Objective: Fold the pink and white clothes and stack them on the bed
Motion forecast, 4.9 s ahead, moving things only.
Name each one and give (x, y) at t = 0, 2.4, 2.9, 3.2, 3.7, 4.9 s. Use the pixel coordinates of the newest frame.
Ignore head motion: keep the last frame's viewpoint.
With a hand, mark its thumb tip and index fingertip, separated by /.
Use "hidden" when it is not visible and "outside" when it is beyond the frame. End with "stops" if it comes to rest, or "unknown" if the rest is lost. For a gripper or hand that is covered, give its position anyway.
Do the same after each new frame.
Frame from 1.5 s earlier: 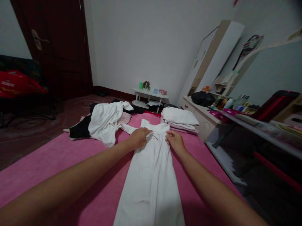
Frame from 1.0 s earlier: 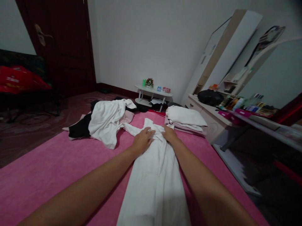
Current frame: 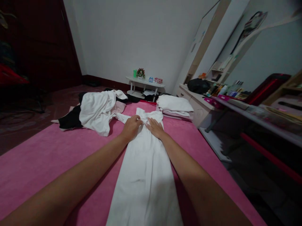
white long-sleeved top: (146, 160) (148, 172) (145, 157) (148, 154) (145, 154) (146, 161)
left hand: (140, 124)/(143, 123) (166, 167)/(162, 154) (144, 136)/(146, 129) (143, 137)/(147, 128) (139, 131)/(141, 126) (135, 147)/(143, 145)
right hand: (146, 124)/(148, 118) (162, 120)/(156, 120) (153, 124)/(154, 121) (149, 117)/(150, 113) (154, 115)/(152, 111) (164, 186)/(154, 175)

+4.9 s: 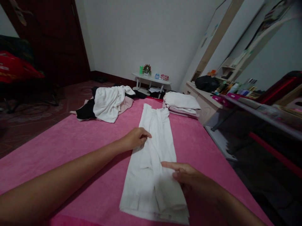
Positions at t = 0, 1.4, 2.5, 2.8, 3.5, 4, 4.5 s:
white long-sleeved top: (155, 151) (161, 136) (158, 134) (168, 94) (157, 135) (155, 137) (156, 134)
left hand: (145, 138)/(152, 137) (149, 118)/(149, 128) (151, 110)/(146, 102) (152, 93)/(151, 84) (158, 119)/(162, 111) (157, 123)/(159, 117) (157, 116)/(157, 115)
right hand: (172, 171)/(162, 162) (174, 125)/(172, 124) unknown

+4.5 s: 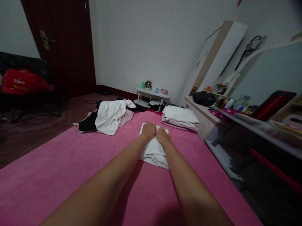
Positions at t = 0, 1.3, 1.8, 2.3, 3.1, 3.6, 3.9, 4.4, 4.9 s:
white long-sleeved top: (155, 148) (152, 147) (162, 137) (171, 131) (182, 127) (182, 128) (185, 132) stops
left hand: (156, 129)/(155, 128) (145, 137)/(142, 131) (178, 175)/(178, 162) (150, 136)/(152, 136) (152, 137)/(154, 141) (152, 140)/(154, 142) (152, 141)/(154, 143) (152, 141)/(154, 142) (140, 128)/(142, 124)
right hand: (157, 130)/(158, 130) (164, 138)/(169, 135) (158, 137)/(162, 131) (170, 136)/(171, 125) (189, 130)/(186, 126) (187, 143)/(181, 135) (182, 144)/(177, 138) (171, 133)/(172, 129) (157, 139)/(156, 135)

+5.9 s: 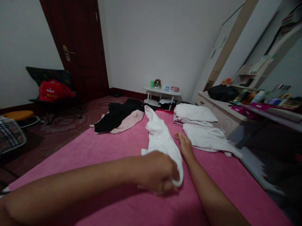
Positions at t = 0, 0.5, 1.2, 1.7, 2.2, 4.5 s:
white tank top: (161, 141) (162, 169) (160, 169) (163, 161) (164, 162) (141, 140)
left hand: (171, 182)/(171, 182) (151, 140)/(156, 139) (146, 136)/(149, 133) (148, 137)/(151, 134) (161, 138)/(158, 127) (125, 120)/(124, 112)
right hand: (179, 133)/(175, 133) (175, 136)/(173, 134) (162, 145)/(165, 132) (196, 128)/(191, 126) (177, 135)/(187, 126) (165, 133)/(166, 125)

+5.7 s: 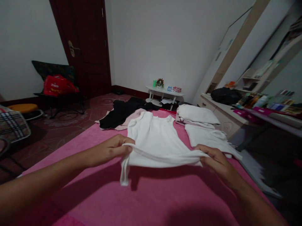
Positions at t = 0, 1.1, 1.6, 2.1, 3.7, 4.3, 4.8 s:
white tank top: (156, 139) (155, 165) (155, 163) (152, 163) (189, 176) (176, 154) (158, 153)
left hand: (134, 149)/(126, 159) (154, 123)/(150, 119) (148, 120)/(148, 120) (138, 139)/(131, 137) unknown
right hand: (199, 158)/(196, 163) (173, 129)/(177, 127) (179, 129)/(182, 128) unknown

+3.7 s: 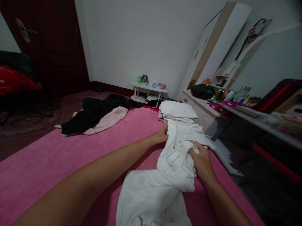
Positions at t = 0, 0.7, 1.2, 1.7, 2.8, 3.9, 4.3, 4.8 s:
white tank top: (168, 176) (150, 157) (134, 156) (138, 151) (121, 185) (134, 168) stops

